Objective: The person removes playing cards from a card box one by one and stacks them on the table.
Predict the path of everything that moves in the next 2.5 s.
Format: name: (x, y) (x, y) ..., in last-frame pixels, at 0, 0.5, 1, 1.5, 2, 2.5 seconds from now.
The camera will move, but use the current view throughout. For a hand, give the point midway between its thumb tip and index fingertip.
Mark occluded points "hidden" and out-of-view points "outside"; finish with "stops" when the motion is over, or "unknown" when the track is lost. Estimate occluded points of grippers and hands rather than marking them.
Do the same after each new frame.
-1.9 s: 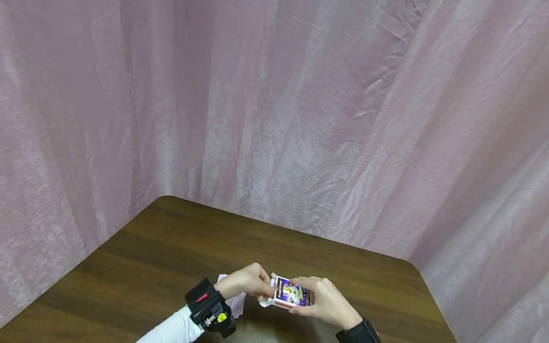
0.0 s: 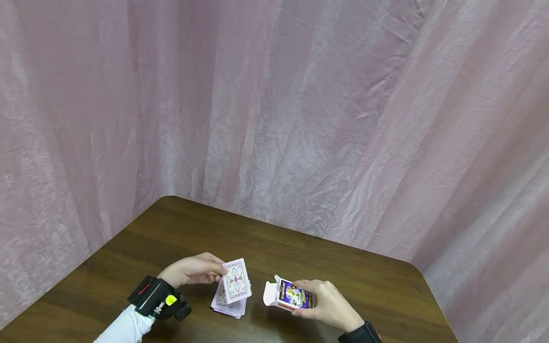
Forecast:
red patterned playing card: (237, 280) (226, 287) (224, 291) (226, 302) stops
left hand: (225, 273) (224, 277) (219, 279) (269, 286) (270, 294) (266, 291)

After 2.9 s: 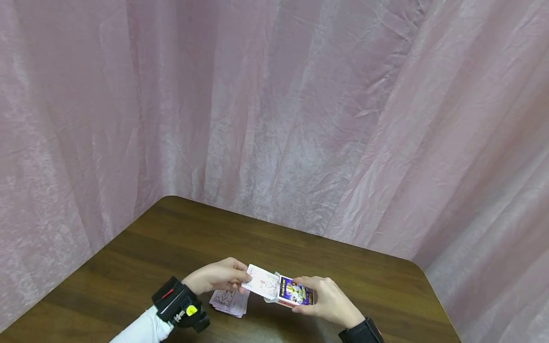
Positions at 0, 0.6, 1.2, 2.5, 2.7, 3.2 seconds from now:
red patterned playing card: (261, 281) (238, 278) (224, 288) (228, 301) (228, 301) hidden
left hand: (247, 280) (229, 268) (225, 275) (259, 277) (269, 286) (270, 291)

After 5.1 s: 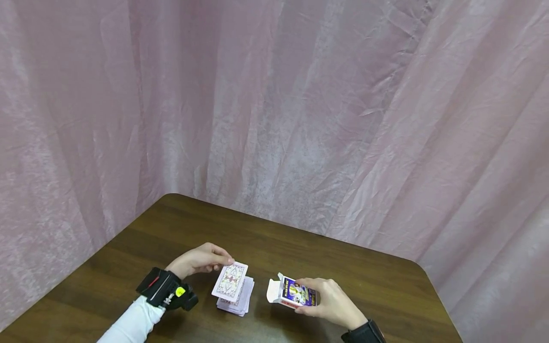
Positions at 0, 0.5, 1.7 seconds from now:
red patterned playing card: (230, 281) (229, 291) (232, 302)
left hand: (231, 263) (231, 273) (274, 287)

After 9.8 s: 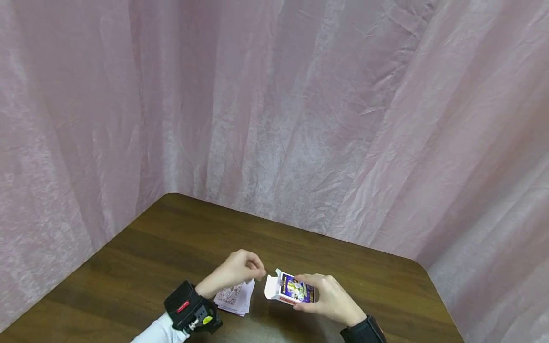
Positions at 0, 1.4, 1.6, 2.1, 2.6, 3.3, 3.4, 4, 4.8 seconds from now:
red patterned playing card: hidden (270, 280) (266, 276) (248, 267) (230, 281) (229, 290) (229, 291) (232, 301) (232, 301)
left hand: (259, 272) (264, 282) (254, 276) (236, 258) (232, 263) (227, 276) (227, 276) (274, 282) (273, 286)

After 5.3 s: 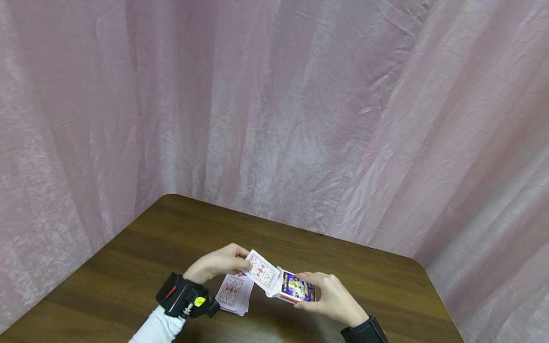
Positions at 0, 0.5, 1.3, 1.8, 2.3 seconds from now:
purple playing card box: (296, 288) (295, 288) (295, 290) (295, 293) (289, 298)
red patterned playing card: (261, 270) (236, 266) (234, 282) (232, 287) (233, 289)
left hand: (250, 269) (234, 252) (235, 268) (231, 272) (229, 275)
right hand: (292, 290) (291, 291) (292, 293) (291, 295) (286, 299)

